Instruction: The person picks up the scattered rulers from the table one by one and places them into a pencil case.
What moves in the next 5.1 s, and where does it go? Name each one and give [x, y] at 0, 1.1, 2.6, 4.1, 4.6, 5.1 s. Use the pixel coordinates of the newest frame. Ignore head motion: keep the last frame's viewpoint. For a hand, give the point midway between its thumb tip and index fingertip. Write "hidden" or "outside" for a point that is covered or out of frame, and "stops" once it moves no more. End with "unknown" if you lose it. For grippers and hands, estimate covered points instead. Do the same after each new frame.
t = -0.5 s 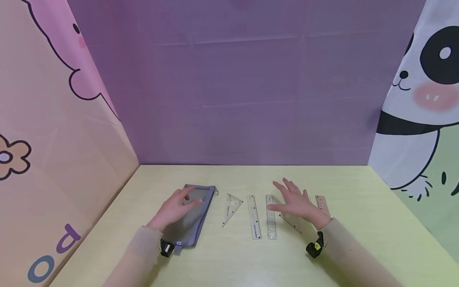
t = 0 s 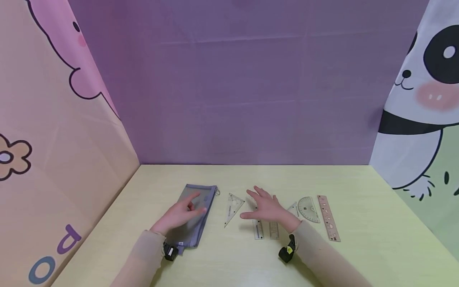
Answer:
left hand: [197, 199] [200, 212] stops
right hand: [238, 200] [228, 210] [229, 211] [228, 206] stops

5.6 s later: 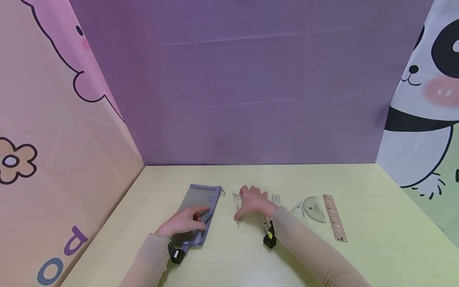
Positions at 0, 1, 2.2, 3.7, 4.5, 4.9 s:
clear narrow triangle ruler: [238, 205] [239, 204] [242, 204] [252, 206] [248, 201] [250, 202]
right hand: [231, 204] [230, 203] [233, 201] [246, 192] stops

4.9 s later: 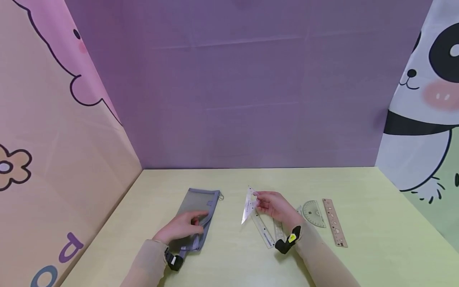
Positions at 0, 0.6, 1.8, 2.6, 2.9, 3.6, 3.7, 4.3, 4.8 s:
clear narrow triangle ruler: [249, 206] [250, 206] [250, 206] [242, 205] [242, 207] [233, 208] [231, 208] [226, 213] [221, 214]
right hand: [248, 194] [249, 192] [248, 194] [238, 196] [238, 196] [228, 199] [227, 199] [222, 202] [221, 202]

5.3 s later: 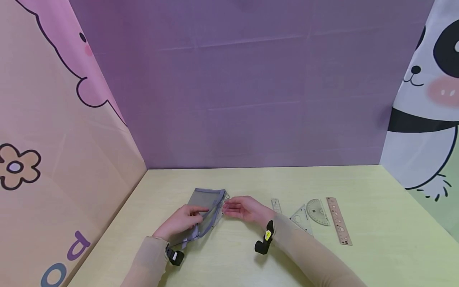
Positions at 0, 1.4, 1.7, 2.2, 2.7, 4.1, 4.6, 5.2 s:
clear narrow triangle ruler: [219, 213] [210, 213] [209, 213] [207, 213] [205, 211] stops
right hand: [220, 200] [213, 202] [212, 201] [209, 200] [207, 197] [230, 189] [244, 195] [249, 211]

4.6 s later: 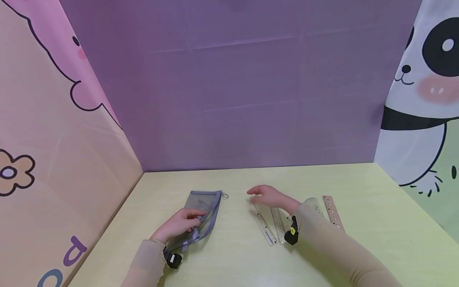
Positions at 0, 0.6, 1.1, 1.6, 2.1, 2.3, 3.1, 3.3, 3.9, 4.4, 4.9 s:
clear straight ruler with dark dots: [262, 222] [261, 223] [261, 223] [261, 221] [262, 213] [259, 211] [247, 217] stops
right hand: [242, 195] [247, 211] [247, 212] [247, 205] [248, 194] [247, 190] [237, 201] [238, 202] [236, 207] stops

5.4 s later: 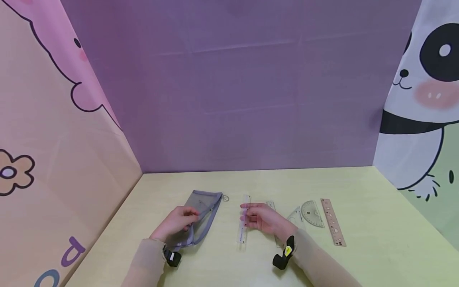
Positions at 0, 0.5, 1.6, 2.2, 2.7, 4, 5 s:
clear straight ruler with dark dots: [245, 220] [243, 220] [240, 220] [234, 217] [225, 216] [207, 217] [202, 218]
right hand: [236, 209] [236, 209] [233, 210] [227, 208] [219, 208] [204, 207] [204, 211]

